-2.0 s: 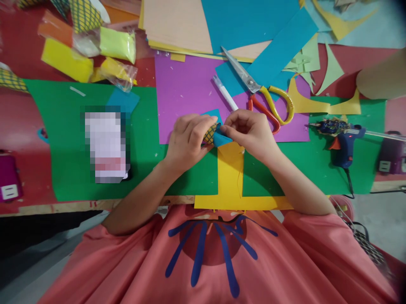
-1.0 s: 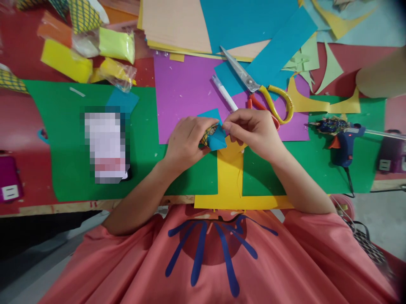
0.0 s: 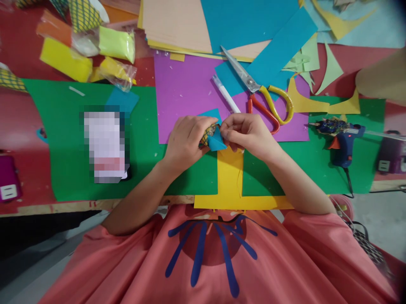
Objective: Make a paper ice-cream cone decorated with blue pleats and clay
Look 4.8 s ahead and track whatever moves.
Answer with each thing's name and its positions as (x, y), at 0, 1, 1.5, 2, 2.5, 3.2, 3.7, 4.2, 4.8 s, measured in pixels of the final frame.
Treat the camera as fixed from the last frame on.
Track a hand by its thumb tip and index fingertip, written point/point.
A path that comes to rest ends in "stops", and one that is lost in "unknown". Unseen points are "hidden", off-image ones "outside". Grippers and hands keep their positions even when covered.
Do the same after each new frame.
yellow crosshatched paper cone with blue pleats: (211, 137) (211, 137) (212, 135) (213, 137) (216, 148) (218, 152) (216, 154) (216, 150) (206, 128)
left hand: (216, 139)/(216, 121) (214, 137)/(214, 119) (216, 137)/(215, 120) (218, 145)/(214, 121) (228, 162)/(223, 138) (230, 167)/(226, 143) (230, 174)/(232, 145) (227, 168)/(229, 142) (217, 139)/(206, 112)
right hand: (222, 137)/(223, 135) (221, 138)/(225, 141) (216, 129)/(222, 134) (218, 132)/(220, 135) (227, 135)/(228, 143) (229, 134)/(241, 140) (220, 138)/(221, 146) (220, 132)/(218, 136) (221, 121)/(226, 124)

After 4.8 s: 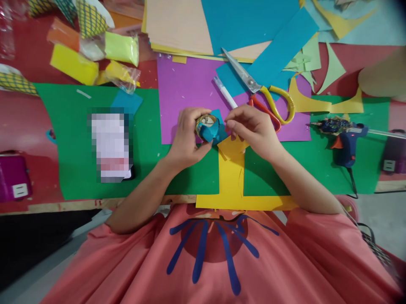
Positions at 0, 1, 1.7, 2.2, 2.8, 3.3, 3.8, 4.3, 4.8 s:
yellow crosshatched paper cone with blue pleats: (207, 128) (212, 133) (216, 134) (215, 132) (215, 133) (215, 134) stops
left hand: (218, 139)/(207, 113) (218, 139)/(212, 117) (214, 137)/(217, 120) (216, 138)/(218, 121) (216, 141)/(219, 122) (214, 143)/(217, 125) (215, 144)/(221, 129) (215, 146)/(222, 130) (214, 143)/(219, 126)
right hand: (222, 121)/(227, 124) (219, 133)/(226, 127) (225, 132)/(226, 132) (223, 133)/(223, 136) (225, 131)/(220, 132) (229, 134)/(221, 137) (226, 129)/(222, 135) (227, 129)/(224, 130) (231, 117)/(235, 118)

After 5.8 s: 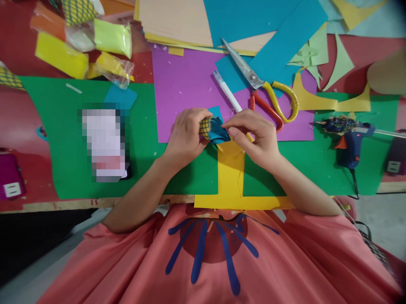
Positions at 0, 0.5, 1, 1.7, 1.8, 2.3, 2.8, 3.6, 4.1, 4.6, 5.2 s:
yellow crosshatched paper cone with blue pleats: (212, 129) (214, 131) (217, 137) (219, 139) (219, 140) (218, 143) (217, 154) (212, 128) (211, 120) (218, 130) (216, 136)
left hand: (209, 133)/(211, 116) (209, 132)/(215, 118) (213, 143)/(222, 124) (211, 147)/(224, 128) (211, 146)/(224, 128) (213, 149)/(222, 135) (210, 162)/(217, 149) (216, 142)/(212, 109) (218, 134)/(214, 115) (228, 144)/(220, 134) (227, 137)/(219, 138)
right hand: (228, 129)/(220, 130) (224, 130)/(221, 130) (226, 135)/(221, 138) (228, 133)/(226, 139) (228, 133)/(226, 139) (227, 132)/(226, 138) (224, 145)/(222, 148) (249, 103)/(240, 124) (234, 126)/(234, 116) (225, 131)/(221, 134) (232, 127)/(231, 136)

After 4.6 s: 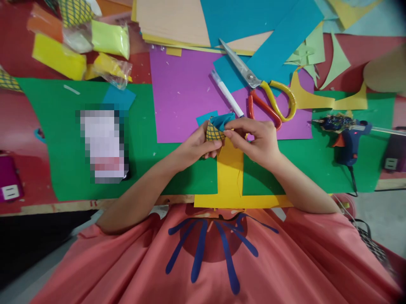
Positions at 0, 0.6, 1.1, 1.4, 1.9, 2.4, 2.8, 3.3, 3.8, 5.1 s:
yellow crosshatched paper cone with blue pleats: (216, 129) (214, 135) (209, 132) (212, 136) (215, 132) (216, 133) (215, 132) (214, 130) (214, 130) (213, 126)
left hand: (227, 143)/(219, 134) (225, 136)/(218, 138) (209, 120)/(223, 137) (219, 136)/(219, 135) (231, 142)/(218, 132) (234, 143)/(221, 130) (233, 141)/(220, 128) (228, 140)/(219, 128) (227, 139)/(219, 124) (225, 134)/(213, 132)
right hand: (223, 130)/(220, 134) (230, 126)/(229, 135) (237, 117)/(232, 120) (224, 129)/(226, 135) (221, 127)/(231, 139) (221, 126)/(232, 139) (219, 127)/(229, 140) (225, 131)/(227, 139) (219, 130)/(231, 141) (220, 137)/(225, 141)

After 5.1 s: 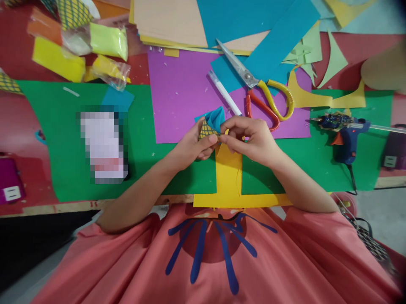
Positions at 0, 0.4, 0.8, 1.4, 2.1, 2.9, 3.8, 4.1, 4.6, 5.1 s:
left hand: (222, 134)/(211, 132) (214, 123)/(214, 122) (208, 111)/(218, 129) (213, 144)/(222, 125) (225, 145)/(216, 123) (228, 144)/(216, 124) (229, 144)/(214, 124) (222, 135)/(210, 124) (222, 143)/(218, 129) (227, 146)/(219, 128)
right hand: (217, 137)/(222, 140) (215, 137)/(219, 124) (237, 111)/(225, 114) (224, 126)/(226, 128) (216, 133)/(219, 138) (212, 133)/(220, 142) (211, 139)/(213, 142) (216, 136)/(214, 122) (237, 113)/(221, 130) (215, 135)/(221, 135)

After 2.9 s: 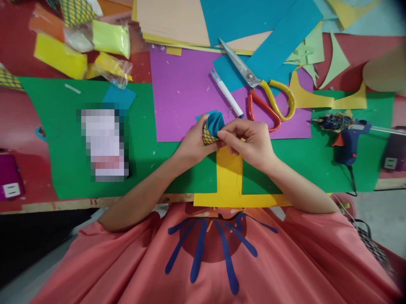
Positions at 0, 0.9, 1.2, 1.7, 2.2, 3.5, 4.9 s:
yellow crosshatched paper cone with blue pleats: (212, 129) (212, 129) (205, 121) (208, 124) (210, 130) stops
left hand: (229, 143)/(217, 123) (230, 144)/(215, 124) (223, 134)/(211, 123) (223, 142)/(219, 128) (228, 146)/(220, 127) (229, 142)/(216, 124) (229, 142)/(213, 122)
right hand: (214, 132)/(222, 141) (212, 138)/(215, 141) (218, 135)/(216, 121) (240, 112)/(223, 129) (217, 134)/(222, 135) (220, 129)/(221, 136) (214, 137)/(221, 137)

